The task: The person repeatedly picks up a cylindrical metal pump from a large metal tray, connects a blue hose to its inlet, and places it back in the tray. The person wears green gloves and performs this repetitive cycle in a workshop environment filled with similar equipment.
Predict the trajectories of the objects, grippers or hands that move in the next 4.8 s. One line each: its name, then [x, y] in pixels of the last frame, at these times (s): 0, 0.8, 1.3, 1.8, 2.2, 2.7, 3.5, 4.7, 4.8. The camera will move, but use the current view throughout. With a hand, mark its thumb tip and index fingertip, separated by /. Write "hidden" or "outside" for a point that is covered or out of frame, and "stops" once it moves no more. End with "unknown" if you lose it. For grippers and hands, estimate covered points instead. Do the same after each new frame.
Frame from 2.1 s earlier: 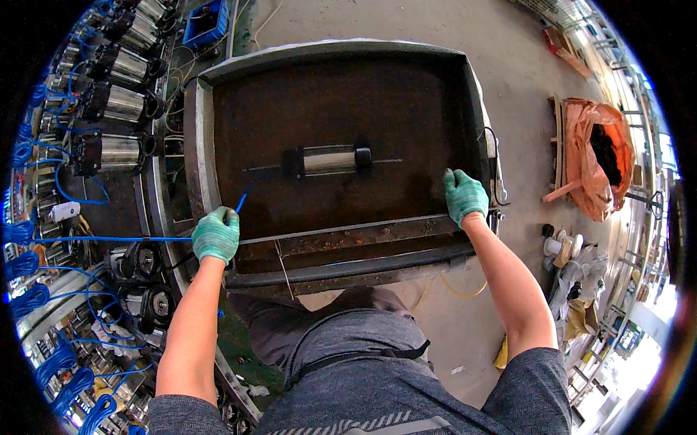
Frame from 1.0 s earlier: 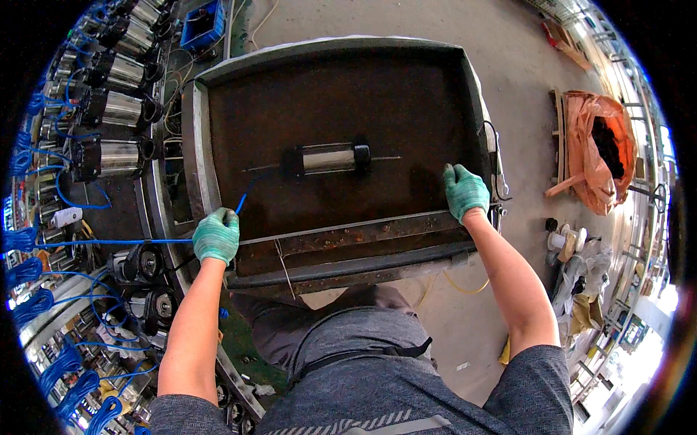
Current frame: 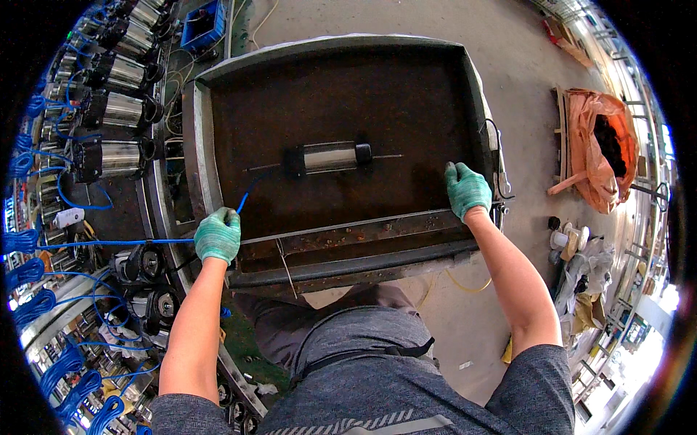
steel cylindrical pump with black ends: [329, 158] [329, 158] [329, 158] [351, 162] [343, 161] [333, 172] [332, 176] [330, 176] [326, 176]
blue pump cable: [163, 241] [163, 242] [148, 221] [150, 215] stops
left hand: [232, 210]/[229, 214] [230, 211]/[227, 210] [230, 210]/[225, 201] [358, 147]/[352, 148] [344, 153]/[334, 154] [327, 171]/[314, 172] [323, 177]/[311, 182] [321, 178]/[310, 179] [314, 177]/[303, 179]

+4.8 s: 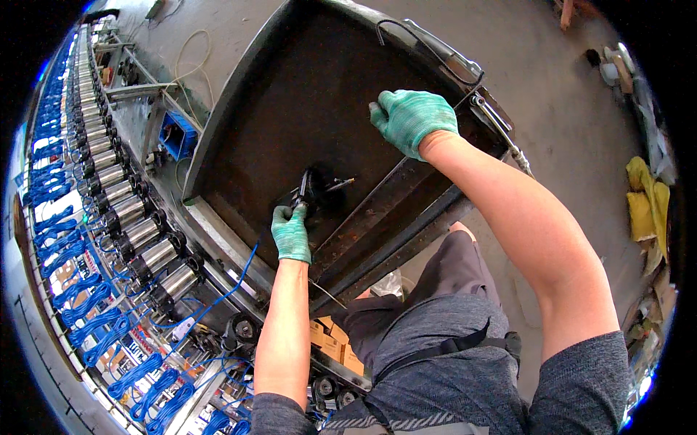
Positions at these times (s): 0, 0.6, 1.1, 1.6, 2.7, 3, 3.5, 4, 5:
steel cylindrical pump with black ends: [316, 191] [310, 195] [304, 201] [264, 267] [350, 263] [360, 254] [361, 256] [367, 250] [362, 257]
left hand: [302, 203]/[294, 212] [295, 207]/[288, 216] [280, 216]/[274, 230] [258, 285]/[250, 306] [284, 312]/[285, 308] [292, 300]/[297, 296] [313, 313]/[298, 301] [298, 310]/[297, 298] [296, 312]/[296, 301]
right hand: [377, 107]/[392, 111] [373, 108]/[385, 111] [375, 110]/[390, 109] [309, 245]/[319, 228] [410, 225]/[412, 221] [417, 223]/[413, 212] [418, 213]/[429, 214] [440, 205]/[442, 197] [426, 219]/[436, 220]

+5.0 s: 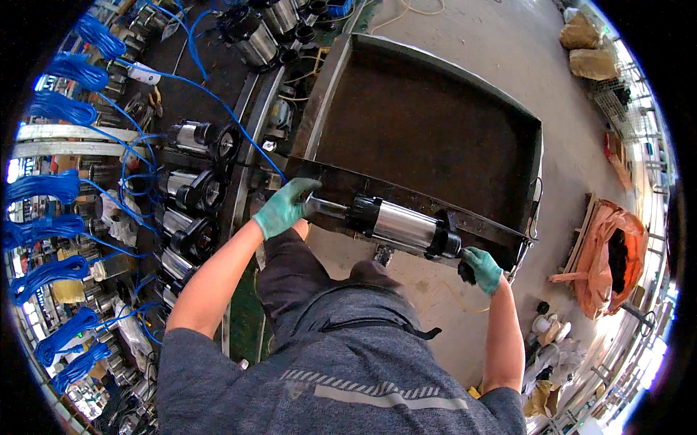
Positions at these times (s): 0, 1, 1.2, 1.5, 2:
blue pump cable: [236, 120] [236, 120] [236, 120] [245, 132] [266, 172]
left hand: [316, 196]/[319, 189] [283, 156]/[277, 174] [264, 153]/[265, 163] [271, 163]/[274, 158] [344, 237]/[343, 222]
right hand: [461, 252]/[457, 259] [468, 248]/[463, 242] [468, 253]/[462, 239] [455, 259]/[450, 240] [463, 240]/[453, 233]

